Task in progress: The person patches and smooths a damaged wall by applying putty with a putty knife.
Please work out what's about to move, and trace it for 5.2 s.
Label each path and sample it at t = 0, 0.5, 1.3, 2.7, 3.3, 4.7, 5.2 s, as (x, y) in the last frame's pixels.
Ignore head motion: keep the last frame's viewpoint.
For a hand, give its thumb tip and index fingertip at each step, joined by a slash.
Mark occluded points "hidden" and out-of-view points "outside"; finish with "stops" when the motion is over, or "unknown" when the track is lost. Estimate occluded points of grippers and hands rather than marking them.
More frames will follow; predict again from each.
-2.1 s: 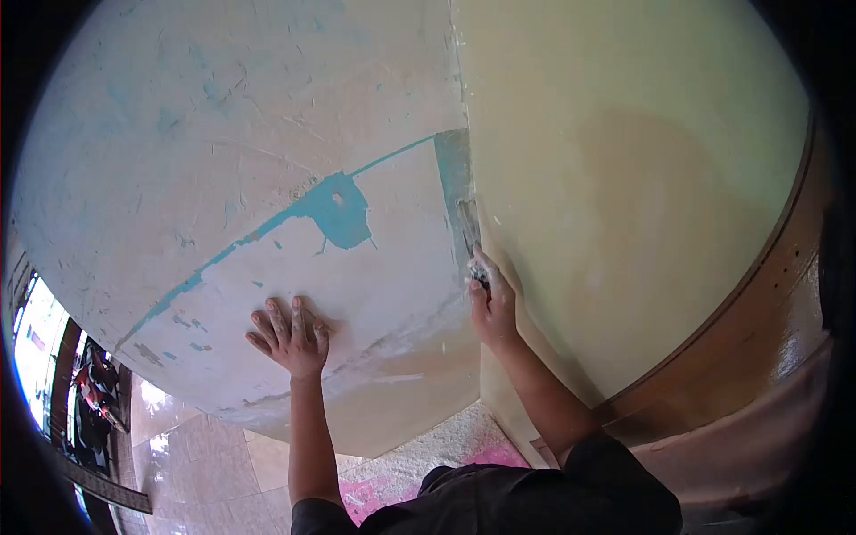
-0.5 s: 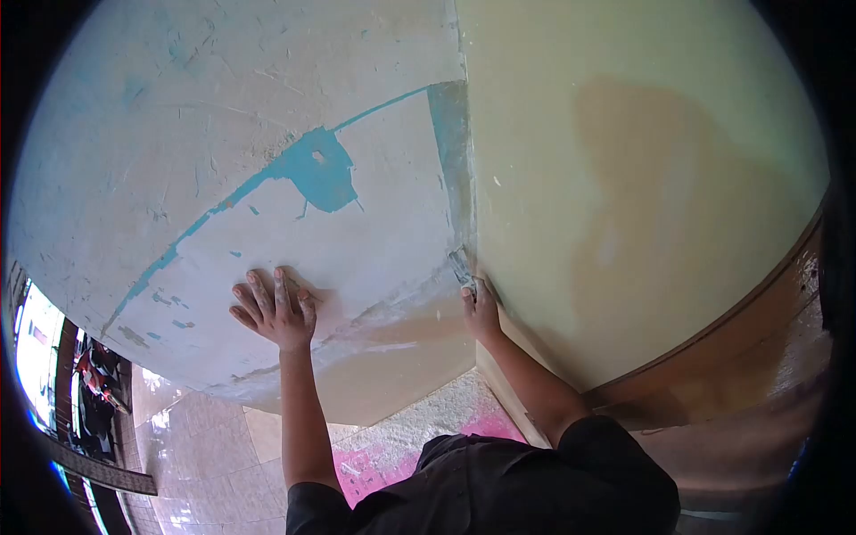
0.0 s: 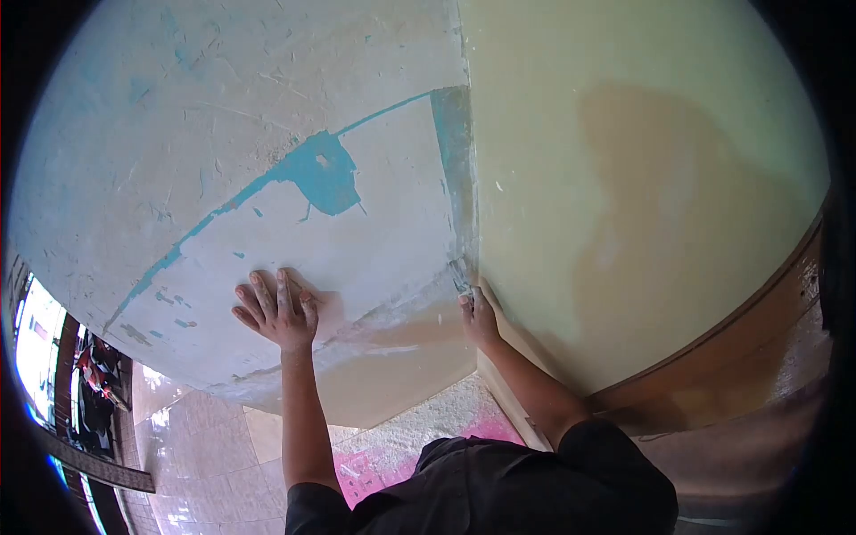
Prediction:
metal putty knife: (463, 286) (458, 291) (454, 297) (440, 303) (438, 309) (417, 326) (417, 319)
right hand: (462, 297)/(470, 284) (457, 305)/(466, 290) (452, 310)/(458, 299) (441, 316)/(448, 303) (438, 321)/(444, 308) (417, 337)/(424, 325) (419, 334)/(425, 324)

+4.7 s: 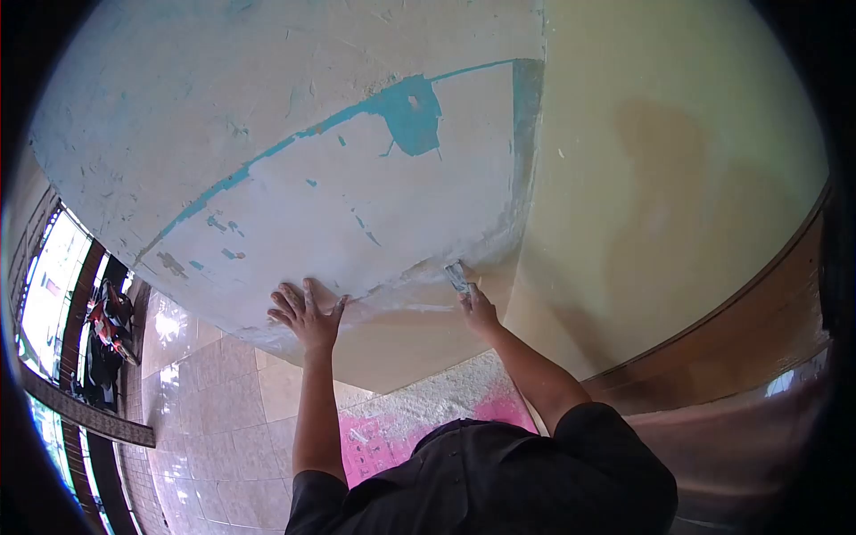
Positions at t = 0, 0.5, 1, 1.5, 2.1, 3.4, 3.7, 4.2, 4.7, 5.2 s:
metal putty knife: (460, 285) (461, 277) (464, 288) (417, 208) (283, 244) (248, 253) (243, 261) (251, 290) (260, 340) (186, 323)
left hand: (345, 299)/(302, 278) (347, 299)/(302, 278) (332, 291)/(270, 270) (296, 253)/(225, 220) (236, 259)/(195, 241) (232, 267)/(198, 248) (232, 268)/(197, 248) (255, 305)/(232, 274) (249, 358)/(271, 358) (202, 344)/(201, 334)
right hand: (459, 295)/(466, 285) (463, 292)/(468, 284) (465, 299)/(466, 306) (422, 236)/(422, 231) (291, 271)/(298, 274) (252, 281)/(262, 279) (247, 287)/(257, 286) (257, 310)/(265, 307) (271, 340)/(266, 323) (195, 183)/(174, 160)

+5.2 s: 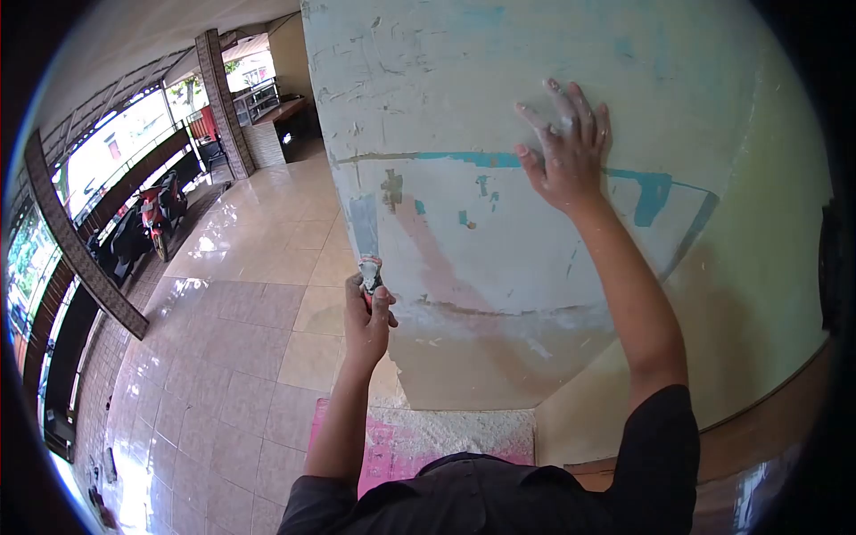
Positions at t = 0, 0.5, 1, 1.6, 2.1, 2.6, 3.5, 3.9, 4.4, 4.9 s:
metal putty knife: (368, 257) (359, 243) (357, 240) (374, 246) (372, 253) (370, 243) (373, 244) stops
left hand: (381, 287)/(376, 276) (360, 267)/(363, 260) (360, 266)/(365, 262) (380, 267)/(386, 266) (375, 269)/(383, 272) (374, 263)/(382, 263) (376, 261)/(384, 260) (375, 261)/(384, 261) (376, 254)/(385, 257) (376, 253)/(386, 258)
right hand: (523, 144)/(524, 111) (514, 146)/(516, 108) (524, 164)/(529, 123) (488, 217)/(481, 183) (489, 215)/(483, 183) unknown

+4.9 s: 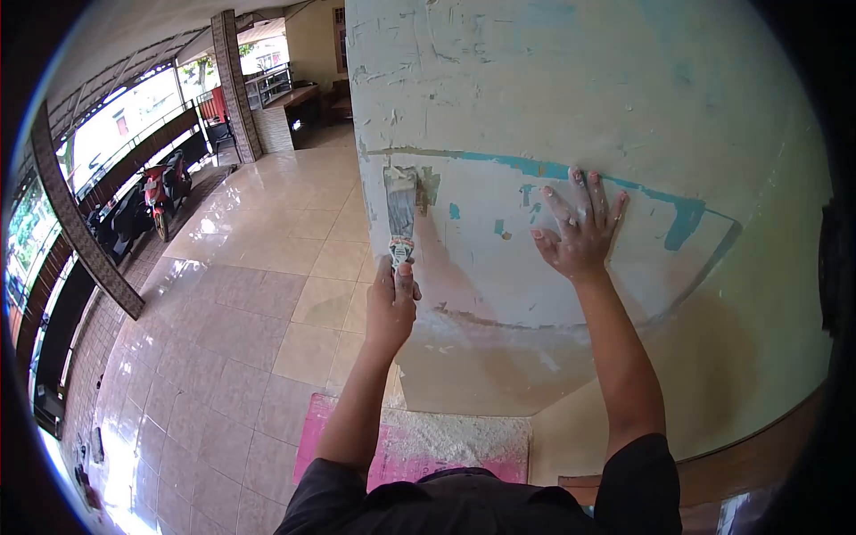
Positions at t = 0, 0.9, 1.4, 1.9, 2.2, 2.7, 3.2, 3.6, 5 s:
metal putty knife: (401, 242) (399, 234) (401, 234) (401, 238) (384, 247) (386, 244) (383, 237) (388, 236) (372, 234)
left hand: (403, 259)/(411, 264) (403, 253)/(408, 264) (405, 254)/(412, 266) (404, 260)/(412, 265) (387, 267)/(395, 269) (388, 262)/(394, 263) (386, 257)/(393, 259) (390, 255)/(397, 267) (373, 254)/(381, 263)

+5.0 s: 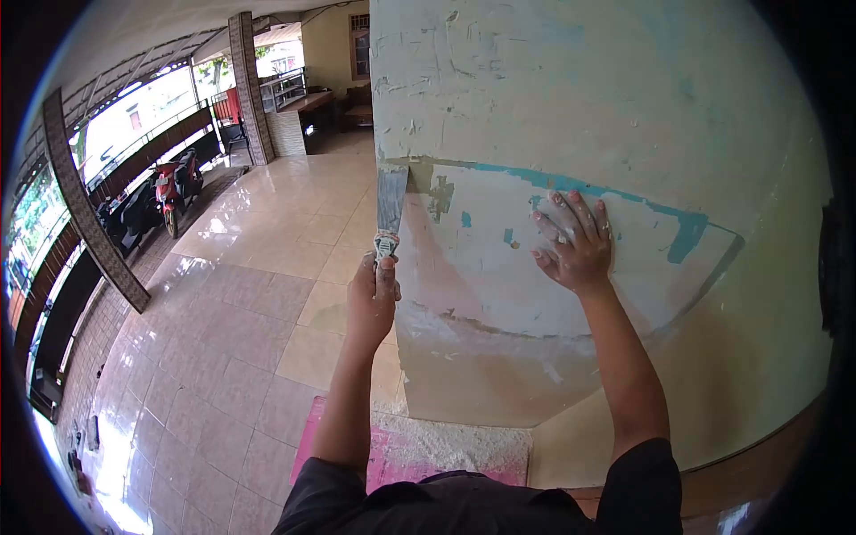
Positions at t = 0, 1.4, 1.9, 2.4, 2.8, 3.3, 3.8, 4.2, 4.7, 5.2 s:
metal putty knife: (387, 238) (398, 234) (397, 230) (397, 232) (401, 252) (393, 266) (391, 249) (401, 248) (417, 271) (449, 347)
left hand: (387, 257)/(394, 266) (399, 253)/(408, 259) (400, 250)/(408, 257) (403, 253)/(408, 260) (406, 269)/(410, 275) (395, 284)/(401, 290) (394, 270)/(401, 277) (404, 269)/(411, 274) (421, 292)/(427, 296) (448, 361)/(455, 365)
right hand: (537, 245)/(535, 215) (539, 244)/(537, 216) (540, 244)/(538, 216) (539, 244)/(538, 216) (540, 243)/(538, 216) (539, 245)/(538, 216) (539, 244)/(537, 215) (539, 245)/(537, 217) (538, 245)/(536, 215) (526, 333)/(530, 308)

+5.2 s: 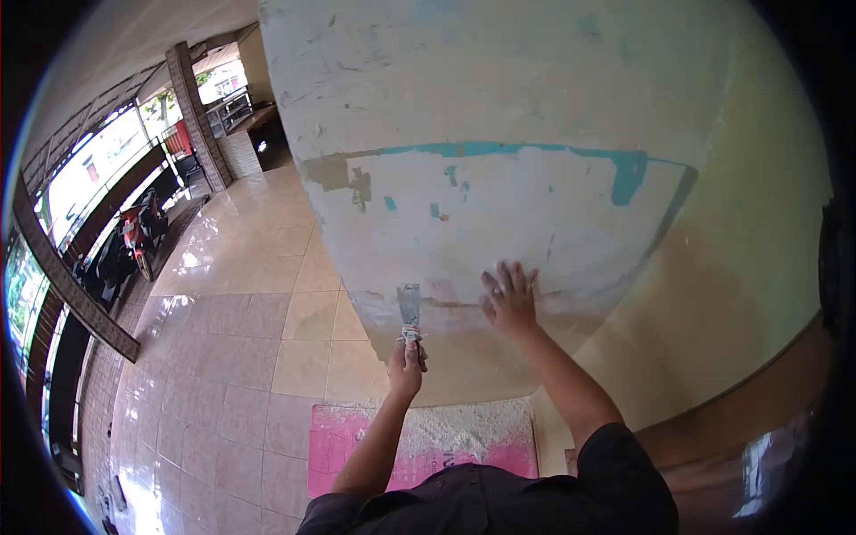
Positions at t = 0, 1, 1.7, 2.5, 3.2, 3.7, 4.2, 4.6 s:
metal putty knife: (411, 329) (588, 335) (588, 316) (546, 330) (619, 266) (648, 240) (632, 248) (634, 243)
left hand: (411, 342)/(420, 345) (504, 351)/(498, 353) (506, 267)/(517, 241) stops
right hand: (484, 302)/(481, 276) (587, 349)/(578, 351) (588, 320)/(586, 316) (544, 336)/(546, 336) (613, 291)/(616, 284) (638, 267)/(649, 253) (626, 276)/(635, 259) (624, 271)/(640, 252)

